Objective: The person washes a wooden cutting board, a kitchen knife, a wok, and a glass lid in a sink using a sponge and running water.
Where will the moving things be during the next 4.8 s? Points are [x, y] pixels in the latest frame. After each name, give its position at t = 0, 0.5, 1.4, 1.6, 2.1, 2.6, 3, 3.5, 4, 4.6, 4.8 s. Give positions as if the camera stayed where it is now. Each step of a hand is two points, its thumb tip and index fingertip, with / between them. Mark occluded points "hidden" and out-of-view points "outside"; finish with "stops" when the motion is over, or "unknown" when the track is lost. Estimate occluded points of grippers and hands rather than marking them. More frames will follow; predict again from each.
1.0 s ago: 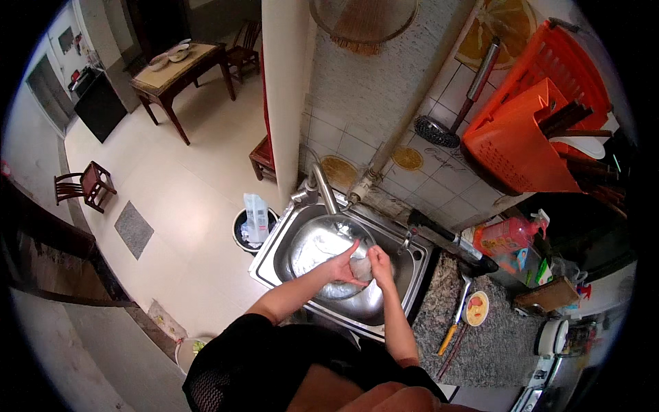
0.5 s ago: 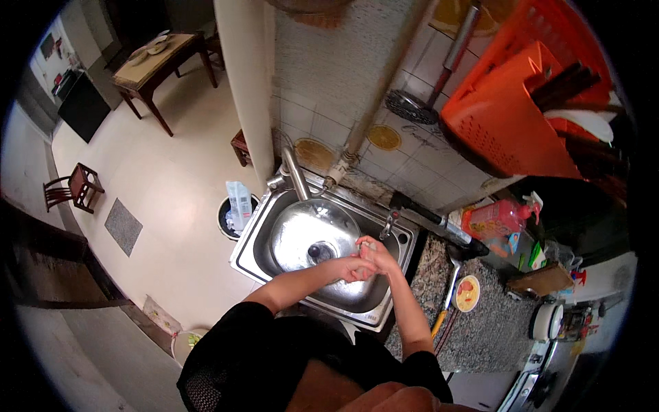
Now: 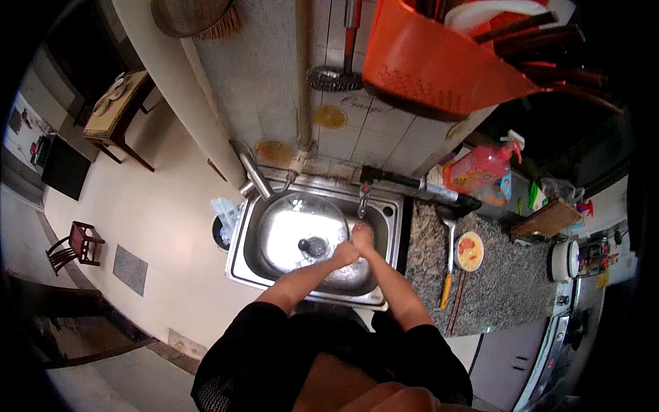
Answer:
glass lid: [304, 238] [304, 238] [304, 238] [304, 238] [302, 234] [306, 233] [319, 254] [379, 264] [375, 282] [402, 310] [363, 312]
white dishcloth: [350, 249] [345, 253] [352, 243] [347, 264] [362, 295] [326, 236] [329, 186] [310, 265] [374, 198] [378, 261] [416, 300]
left hand: [360, 250]/[356, 249] [349, 259]/[344, 246] [360, 257]/[354, 260] [319, 216]/[314, 215] [295, 209]/[290, 212] [318, 215]/[305, 221] [314, 251]/[310, 254] [358, 247]/[353, 249] [370, 292]/[363, 286] [336, 358]/[340, 358] [307, 351]/[318, 351]
right hand: [354, 226]/[351, 231] [351, 250]/[353, 248] [366, 238]/[368, 236] [340, 252]/[344, 249] [360, 293]/[359, 293] [311, 244]/[306, 246] [303, 204]/[301, 203] [291, 261]/[294, 251] [336, 219]/[344, 200] [359, 270]/[364, 245] [419, 295]/[419, 266]

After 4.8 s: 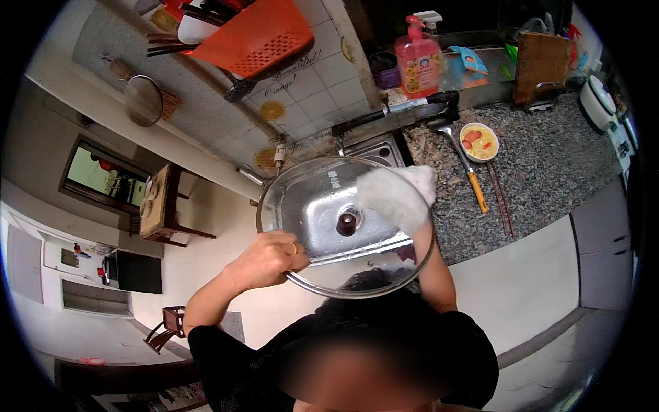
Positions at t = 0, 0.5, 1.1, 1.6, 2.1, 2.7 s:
glass lid: [346, 225] [390, 209] [390, 209] [375, 220] [423, 238] [599, 318]
white dishcloth: [396, 196] [443, 200] [413, 133] [348, 238] [392, 273] [552, 337]
left hand: [296, 268]/[298, 262] [318, 244]/[324, 206] [349, 265]/[357, 208] [323, 261]/[337, 222] [359, 256]/[382, 215] [557, 299]/[578, 269]
right hand: [389, 186]/[382, 163] [458, 196]/[449, 188] [377, 160]/[390, 132] [354, 251]/[333, 222] [393, 289]/[397, 278] [573, 337]/[572, 312]

